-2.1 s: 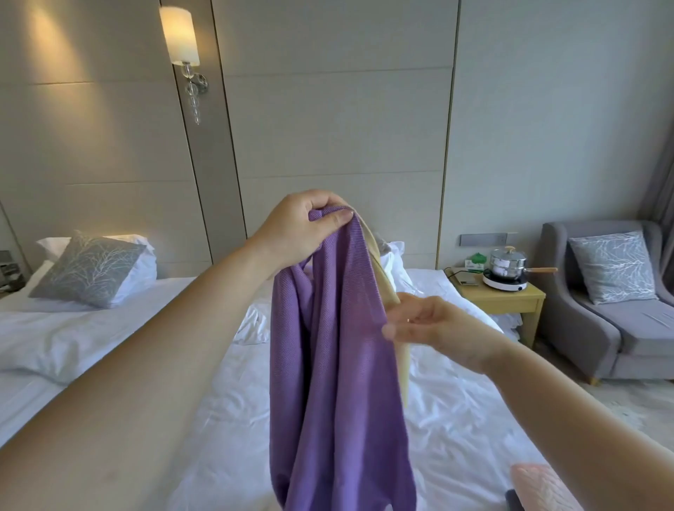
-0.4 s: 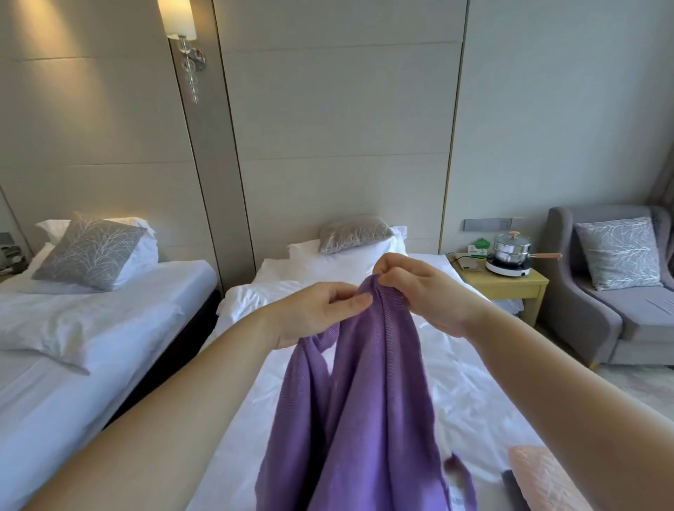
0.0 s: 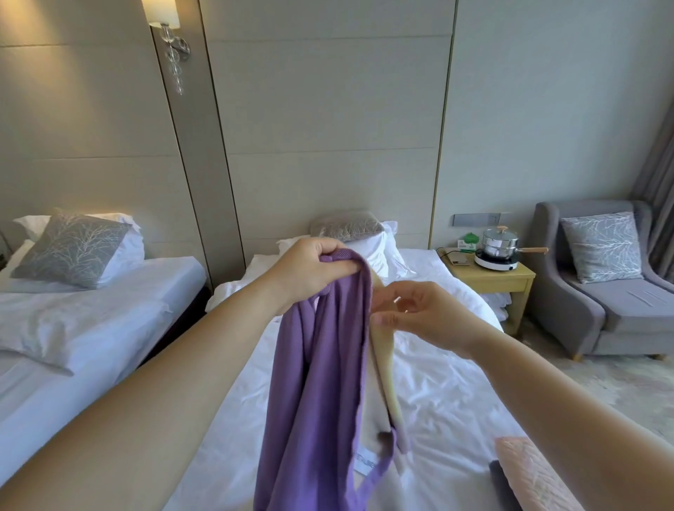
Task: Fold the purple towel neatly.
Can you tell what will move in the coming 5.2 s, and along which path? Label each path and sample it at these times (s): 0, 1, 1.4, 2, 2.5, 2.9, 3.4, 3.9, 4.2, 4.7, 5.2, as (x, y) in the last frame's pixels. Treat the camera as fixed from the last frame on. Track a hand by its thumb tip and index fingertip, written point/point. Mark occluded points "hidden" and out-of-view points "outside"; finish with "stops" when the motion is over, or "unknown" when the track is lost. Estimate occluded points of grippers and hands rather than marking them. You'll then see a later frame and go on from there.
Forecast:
purple towel with yellow band: (324, 395) (352, 391) (347, 396) (319, 372) (312, 370) (306, 367) (359, 354) (347, 442) (346, 442) (360, 446) (359, 425)
left hand: (363, 263)/(361, 263) (345, 288)/(344, 266) (367, 270)/(369, 270) (331, 222)/(333, 220) (316, 231)/(324, 226) (290, 231)/(292, 227) (293, 239)/(279, 253) (318, 300)/(318, 316) (338, 303)/(346, 300) (390, 310)/(380, 303) (354, 276)/(346, 268)
right hand: (370, 322)/(372, 312) (387, 253)/(388, 274) (383, 317)/(379, 311) (386, 326)/(392, 307) (369, 339)/(370, 288) (398, 319)/(407, 318) (430, 236)/(436, 230) (379, 305)/(382, 304) (387, 337)/(365, 311) (375, 304)/(378, 306) (367, 317)/(367, 304)

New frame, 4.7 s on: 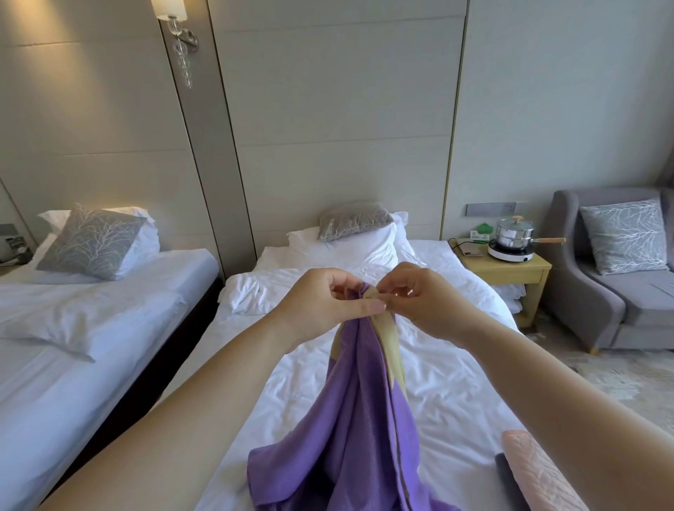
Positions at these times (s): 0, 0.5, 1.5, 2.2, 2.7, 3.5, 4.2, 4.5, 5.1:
purple towel with yellow band: (353, 437) (352, 417) (352, 366) (352, 384) (343, 403) (350, 452) (345, 430) (345, 431) (338, 388)
left hand: (384, 304)/(376, 296) (348, 270)/(340, 262) (231, 208)/(226, 194) (217, 267)/(221, 256) (204, 266)/(210, 252) (247, 327)/(251, 320) (227, 325)/(235, 321) (226, 327)/(234, 324) (196, 261)/(210, 244)
right hand: (371, 298)/(374, 300) (363, 311)/(363, 298) (482, 280)/(464, 263) (501, 301)/(497, 302) (459, 322)/(469, 342) (482, 374)/(502, 392) (512, 308)/(503, 307) (531, 306)/(524, 303) (523, 256)/(492, 259)

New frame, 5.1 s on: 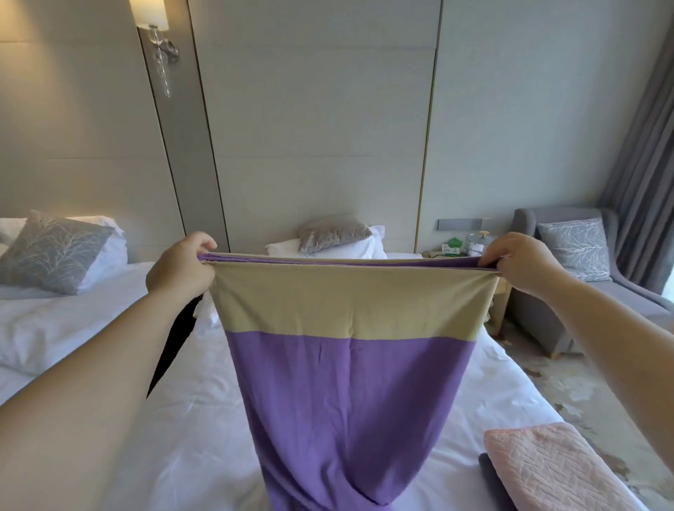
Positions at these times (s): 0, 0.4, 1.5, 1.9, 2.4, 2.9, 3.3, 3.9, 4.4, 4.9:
purple towel with yellow band: (345, 390) (335, 364) (340, 346) (346, 268) (344, 316) (340, 420) (345, 487) outside outside outside
left hand: (200, 269)/(215, 253) (180, 220)/(191, 213) (254, 225)/(256, 215) (259, 155)/(257, 149) (254, 287)/(255, 280) outside outside outside outside outside
right hand: (507, 264)/(480, 267) (452, 255)/(485, 248) (441, 226)/(438, 216) (432, 162)/(433, 155) (434, 292)/(432, 291) outside outside outside outside outside

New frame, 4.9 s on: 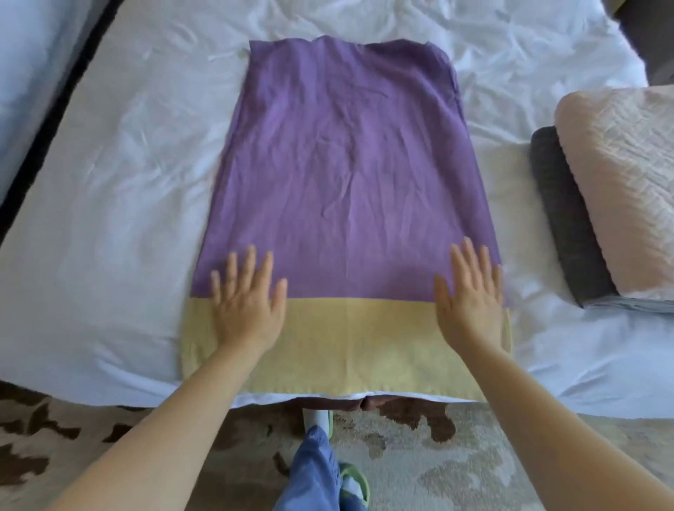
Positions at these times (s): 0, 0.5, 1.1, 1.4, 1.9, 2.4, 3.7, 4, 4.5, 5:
purple towel with yellow band: (348, 211) (348, 211) (348, 211) (348, 211) (360, 164) (362, 164) (354, 164) (352, 165) (355, 150) (354, 158)
left hand: (280, 282)/(265, 254) (292, 205)/(277, 188) (345, 141)/(344, 125) (303, 110)/(293, 100) (381, 47)/(383, 39) (365, 52)/(358, 47) (297, 59)/(283, 76) (290, 49)/(291, 42) (266, 17)/(276, 6) (280, 52)/(262, 48)
right hand: (440, 275)/(455, 247) (409, 205)/(425, 180) (382, 133)/(392, 114) (436, 101)/(441, 98) (435, 48)/(418, 48) (453, 45)/(459, 46) (310, 52)/(299, 48) (308, 42)/(303, 55) (322, 35)/(312, 32) (298, 42)/(289, 44)

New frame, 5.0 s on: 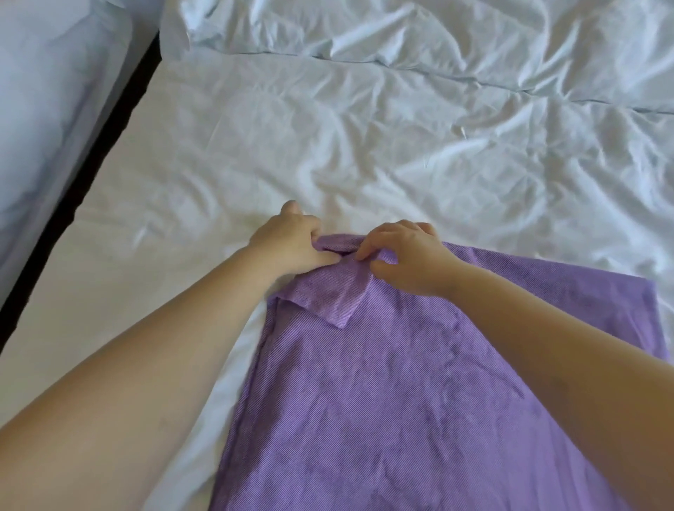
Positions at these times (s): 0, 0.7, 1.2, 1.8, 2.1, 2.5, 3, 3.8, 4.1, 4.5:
purple towel with yellow band: (427, 395) (428, 391) (427, 395) (443, 394) (432, 385) (435, 389) (404, 399) (413, 376) (402, 389) (402, 389)
left hand: (337, 256)/(310, 250) (306, 227)/(309, 219) (318, 272)/(284, 250) (307, 316)/(306, 314) (277, 284)/(287, 283) (326, 221)/(318, 204) (326, 235)/(320, 229) (320, 190)/(323, 172) (426, 292)/(429, 254) (417, 362)/(413, 318)
right hand: (370, 260)/(354, 256) (364, 275)/(349, 239) (375, 240)/(375, 216) (374, 232)/(369, 238) (327, 215)/(319, 214) (394, 254)/(402, 232) (623, 295)/(627, 294) (644, 259)/(637, 236) (499, 303)/(513, 268) (530, 374)/(553, 334)

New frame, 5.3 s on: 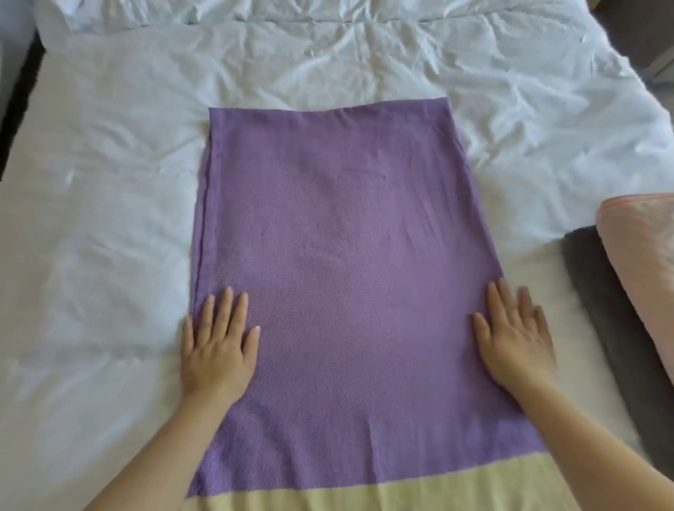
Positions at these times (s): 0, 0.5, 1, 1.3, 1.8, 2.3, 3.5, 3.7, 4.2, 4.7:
purple towel with yellow band: (353, 306) (353, 306) (352, 273) (350, 283) (351, 258) (353, 252) (347, 192) stops
left hand: (254, 328)/(237, 299) (268, 448)/(250, 404) outside outside (143, 361)/(125, 319) (186, 153)/(181, 145) (255, 142)/(242, 125) (333, 215)/(328, 190) (237, 260)/(197, 255) (217, 248)/(202, 245)
right hand: (481, 313)/(498, 286) (467, 430)/(477, 384) outside outside (573, 316)/(579, 304) (504, 131)/(504, 132) (439, 127)/(459, 113) (361, 197)/(368, 175) (348, 253)/(352, 224) (469, 277)/(480, 254)

